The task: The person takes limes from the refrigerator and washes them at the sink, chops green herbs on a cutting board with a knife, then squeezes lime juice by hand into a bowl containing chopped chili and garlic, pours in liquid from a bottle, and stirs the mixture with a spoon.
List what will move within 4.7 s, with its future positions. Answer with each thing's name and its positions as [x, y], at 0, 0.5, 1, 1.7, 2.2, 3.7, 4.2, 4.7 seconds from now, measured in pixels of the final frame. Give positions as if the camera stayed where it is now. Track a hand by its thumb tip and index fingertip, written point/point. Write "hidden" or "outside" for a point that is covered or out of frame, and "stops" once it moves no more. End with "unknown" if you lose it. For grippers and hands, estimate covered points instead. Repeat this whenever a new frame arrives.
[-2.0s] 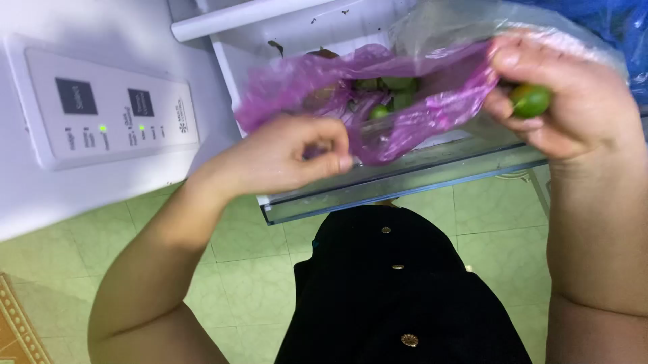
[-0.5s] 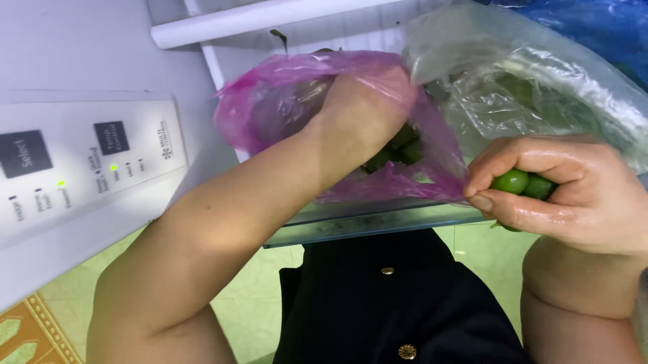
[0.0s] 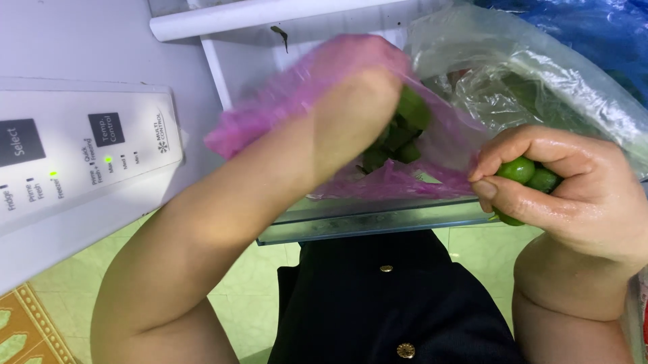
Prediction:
pink plastic bag: [354, 116] [370, 121] [383, 114] [387, 128] [368, 116] [318, 168] stops
handful of small green limes: [524, 178] [524, 187] [528, 187] [520, 182] [530, 178] [458, 206] [479, 210] [460, 205]
large green lime with stem: hidden hidden hidden hidden hidden [418, 177] [445, 174] [422, 173]
bunch of green lime leaves: hidden hidden hidden hidden hidden [380, 141] [337, 103] [416, 121]
left hand: [384, 94]/[391, 88] [404, 103]/[406, 105] [423, 97]/[426, 97] [439, 125]/[431, 132] [408, 109]/[410, 108] [380, 167]/[437, 133] [356, 118]/[379, 112] [417, 149]/[433, 144]
right hand: [489, 193]/[482, 180] [488, 197]/[482, 185] [487, 197]/[481, 179] [479, 194]/[477, 173] [490, 187]/[487, 170] [417, 199]/[399, 147] [440, 198]/[425, 150] [421, 197]/[414, 139]

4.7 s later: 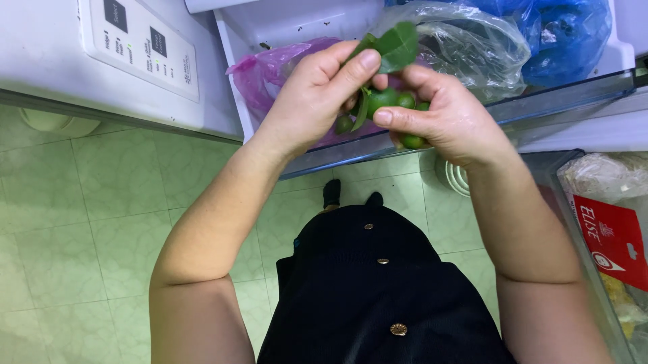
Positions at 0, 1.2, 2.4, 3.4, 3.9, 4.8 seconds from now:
pink plastic bag: [289, 86] [289, 86] [339, 65] [352, 69] [356, 92] [350, 79]
handful of small green limes: [412, 121] [441, 101] [463, 107] [485, 99] [480, 102] [488, 102]
large green lime with stem: [382, 101] [419, 66] [445, 71] [477, 59] [471, 62] [479, 60]
bunch of green lime leaves: [370, 49] outside [356, 76] hidden hidden [355, 59]
left hand: [373, 63]/[384, 72] [344, 3]/[366, 16] [344, 89]/[347, 80] [355, 59]/[355, 62] [362, 96]/[365, 93] [343, 102]/[352, 96]
right hand: [383, 114]/[373, 82] [444, 67]/[408, 63] [458, 76]/[433, 79] [494, 78]/[467, 54] [484, 77]/[459, 58] [492, 76]/[469, 60]

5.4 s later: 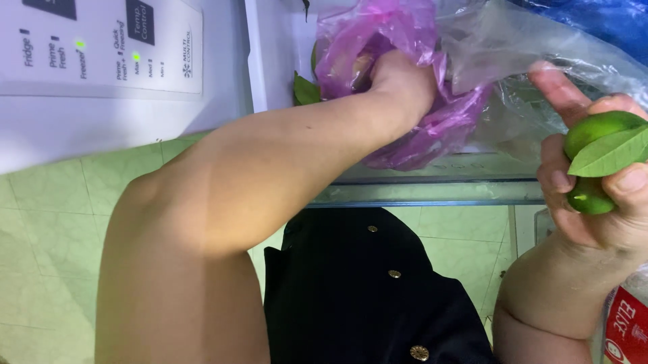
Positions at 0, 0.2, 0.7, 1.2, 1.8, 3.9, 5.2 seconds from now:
pink plastic bag: [400, 81] [401, 85] [401, 67] [401, 67] [401, 67] [401, 67] hidden
handful of small green limes: [591, 196] [592, 194] [613, 211] [614, 299] [572, 221] outside outside
large green lime with stem: [602, 140] [606, 136] [629, 147] [628, 249] [603, 181] outside outside
bunch of green lime leaves: [419, 56] [420, 61] [424, 74] [440, 96] hidden hidden outside
refrigerator crisper drawer: [476, 106] [476, 106] [476, 106] [476, 106] [515, 88] [500, 322] hidden
left hand: [412, 87]/[414, 82] [414, 83]/[410, 84] [428, 84]/[436, 81] [449, 107]/[461, 94] [446, 173]/[492, 168] outside outside
right hand: [618, 175]/[590, 137] [621, 172]/[592, 134] outside/[626, 133] outside/[643, 240] [630, 210]/[631, 169] outside outside

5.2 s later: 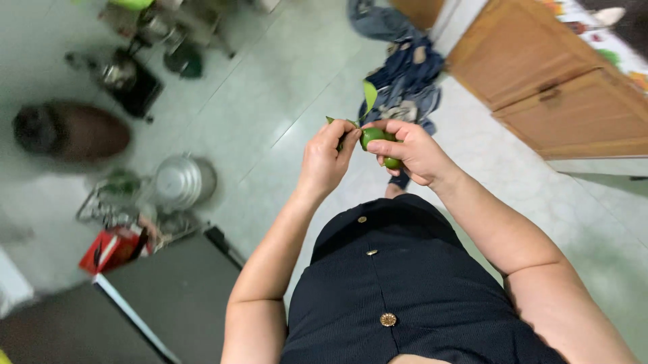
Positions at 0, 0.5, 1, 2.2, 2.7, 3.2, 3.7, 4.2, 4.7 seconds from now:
handful of small green limes: [391, 160] [535, 37] outside outside stops
large green lime with stem: [373, 140] [495, 31] outside hidden outside outside outside hidden hidden
bunch of green lime leaves: [339, 125] outside outside outside outside outside hidden hidden hidden
left hand: [357, 132]/[354, 131] outside outside outside outside outside outside outside outside
right hand: [372, 144]/[365, 129] [526, 7]/[486, 25] outside outside outside unknown

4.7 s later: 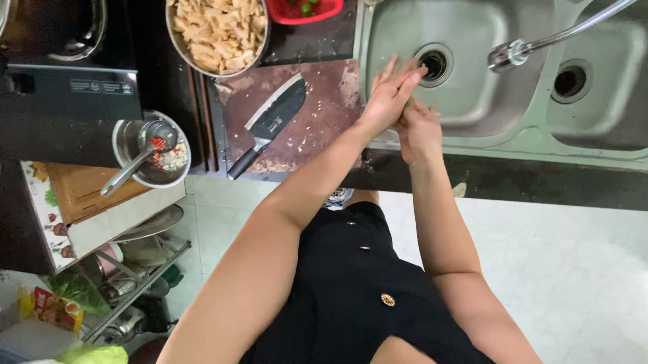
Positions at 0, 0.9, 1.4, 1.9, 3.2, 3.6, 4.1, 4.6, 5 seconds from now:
black kitchen knife: [271, 119] [274, 115] [283, 121] [325, 120] [316, 118] [316, 117] [333, 109] [341, 92] [343, 98]
left hand: [415, 75]/[423, 65] [268, 158]/[259, 129] [268, 152]/[261, 144] [301, 155]/[301, 149] [300, 149]/[292, 146] [299, 149]/[293, 145] [307, 145]/[307, 135] [321, 122]/[320, 120] [322, 129]/[321, 125]
right hand: [407, 103]/[397, 94] [338, 112]/[340, 104] [326, 124]/[329, 115] [342, 121]/[339, 116] [333, 104]/[333, 101] [329, 109]/[328, 105] [345, 106]/[342, 105] stops

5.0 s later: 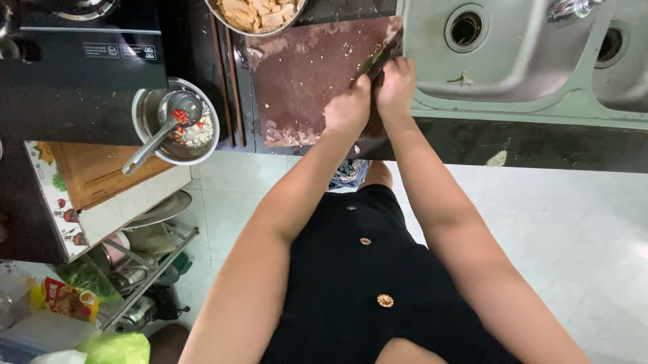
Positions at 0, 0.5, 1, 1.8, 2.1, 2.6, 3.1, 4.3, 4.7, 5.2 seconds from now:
black kitchen knife: [377, 61] [379, 62] [377, 62] [376, 58] [386, 58] [389, 56] [386, 60] [378, 67] [385, 54] [385, 52]
left hand: [359, 94]/[357, 90] [358, 95]/[357, 91] [356, 97]/[356, 90] [359, 92]/[357, 86] [362, 93]/[361, 88] [365, 89]/[364, 86] [363, 92]/[363, 89] [360, 99]/[359, 92] [365, 88]/[365, 81] [365, 88]/[364, 78]
right hand: [381, 72]/[382, 68] [384, 72]/[383, 66] [384, 75]/[384, 67] [390, 72]/[387, 69] [389, 73]/[388, 67] [391, 70]/[390, 66] [391, 77]/[389, 71] [392, 77]/[390, 69] [395, 67]/[394, 68] [393, 74]/[391, 70]

